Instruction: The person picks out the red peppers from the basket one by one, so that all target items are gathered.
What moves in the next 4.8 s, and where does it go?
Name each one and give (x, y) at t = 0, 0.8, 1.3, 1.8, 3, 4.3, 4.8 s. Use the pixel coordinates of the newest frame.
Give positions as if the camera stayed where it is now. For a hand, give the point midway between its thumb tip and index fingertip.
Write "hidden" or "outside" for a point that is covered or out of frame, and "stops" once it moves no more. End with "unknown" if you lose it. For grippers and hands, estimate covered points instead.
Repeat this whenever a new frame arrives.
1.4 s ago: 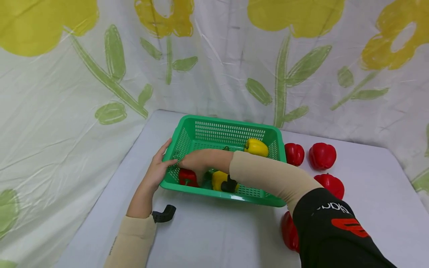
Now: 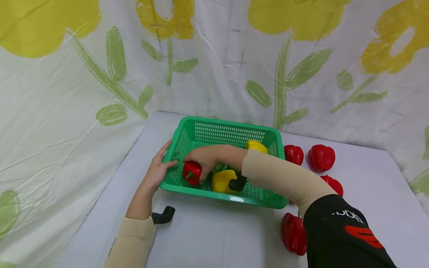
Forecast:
red bell pepper: (192, 173) (203, 164) (219, 162) (237, 160) (281, 172) (332, 208) (338, 229)
right hand: (187, 173) (198, 163) (213, 160) (232, 157) (280, 168) (333, 202) (340, 220)

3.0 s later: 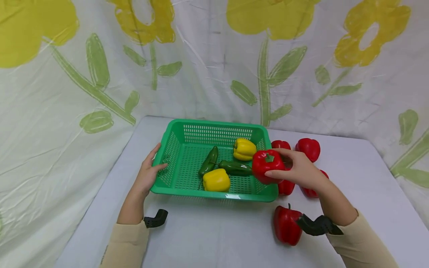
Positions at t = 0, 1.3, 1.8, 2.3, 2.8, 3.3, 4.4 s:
red bell pepper: (268, 166) (319, 198) (327, 218) (326, 226) stops
right hand: (267, 163) (319, 191) (327, 209) (326, 216) (324, 219) (328, 215) (328, 214)

